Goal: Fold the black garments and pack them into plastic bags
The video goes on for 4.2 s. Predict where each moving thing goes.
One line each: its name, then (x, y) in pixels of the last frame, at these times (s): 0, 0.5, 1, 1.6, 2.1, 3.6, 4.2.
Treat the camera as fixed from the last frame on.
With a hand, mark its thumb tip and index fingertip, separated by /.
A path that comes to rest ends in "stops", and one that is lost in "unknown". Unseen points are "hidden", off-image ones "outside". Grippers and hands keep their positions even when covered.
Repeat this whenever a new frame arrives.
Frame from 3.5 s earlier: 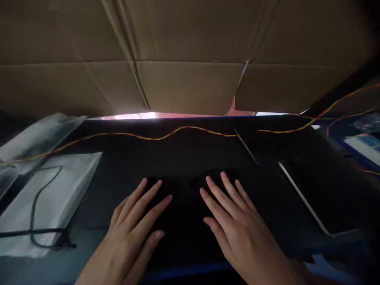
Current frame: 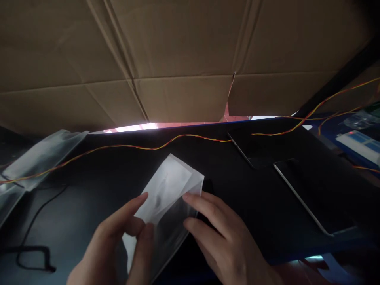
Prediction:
black garment: (191, 241) (190, 222) (217, 234) (203, 213) (195, 210) hidden hidden
frosted plastic zip bag with logo: (163, 214) (136, 205) (145, 218) (162, 213) (154, 220) (164, 226) (165, 231)
right hand: (201, 226)/(183, 227) (188, 266)/(177, 228) (250, 249)/(240, 221) (192, 260)/(178, 236) (175, 257)/(175, 249) (166, 248)/(155, 216) (166, 241)/(159, 205)

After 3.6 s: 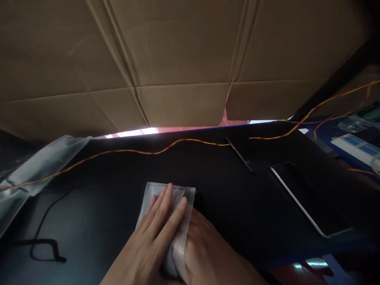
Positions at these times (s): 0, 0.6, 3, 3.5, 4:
frosted plastic zip bag with logo: (165, 230) (167, 236) (182, 236) (153, 211) (83, 228)
left hand: (190, 278)/(180, 205) (187, 283)/(169, 206) unknown
right hand: (167, 252)/(156, 220) (167, 245)/(159, 209) (241, 203)/(225, 205) (228, 211)/(216, 194) (224, 213)/(213, 199)

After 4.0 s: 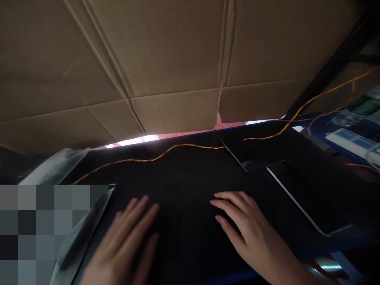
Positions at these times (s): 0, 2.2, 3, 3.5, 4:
frosted plastic zip bag with logo: (80, 237) hidden (169, 239) (168, 237) (169, 241)
right hand: (220, 216)/(209, 203) (207, 223)/(198, 198) (197, 193)/(202, 208) (209, 284)/outside (199, 241)/(183, 213)

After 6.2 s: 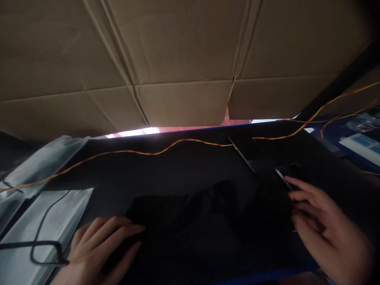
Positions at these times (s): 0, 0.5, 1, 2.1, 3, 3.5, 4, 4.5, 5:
black garment: (205, 222) (194, 227) (195, 227) (194, 228) (199, 232) (200, 229) (206, 223) (206, 227) (204, 229)
right hand: (291, 207)/(288, 181) (248, 173)/(245, 168) (234, 247)/(217, 203) (252, 178)/(245, 180) (237, 223)/(230, 214) (232, 217)/(232, 222) (223, 236)/(204, 237) (267, 212)/(265, 194) unknown

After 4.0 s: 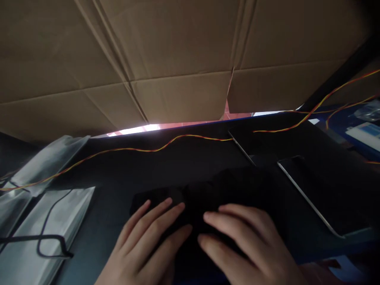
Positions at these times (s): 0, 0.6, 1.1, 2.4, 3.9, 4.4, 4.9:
black garment: (205, 218) (205, 221) (204, 224) (198, 222) (199, 223) (197, 223) (211, 237)
frosted plastic zip bag with logo: (46, 231) (46, 231) (46, 231) (46, 231) (148, 223) (155, 224) (161, 225)
left hand: (160, 246)/(187, 226) (157, 234)/(168, 202) (150, 234)/(163, 204) (159, 236)/(169, 220) unknown
right hand: (220, 230)/(202, 231) (266, 205)/(264, 188) unknown

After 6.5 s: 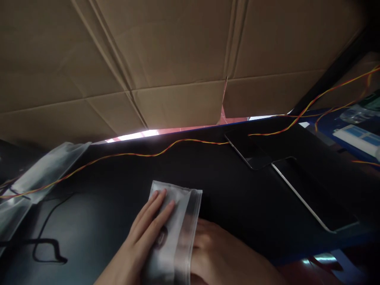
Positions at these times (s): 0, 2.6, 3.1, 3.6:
frosted plastic zip bag with logo: (172, 234) (182, 232) (131, 224) (68, 215)
right hand: (174, 269)/(169, 260) (235, 211)/(228, 215) (233, 210)/(221, 194) (231, 213)/(217, 203)

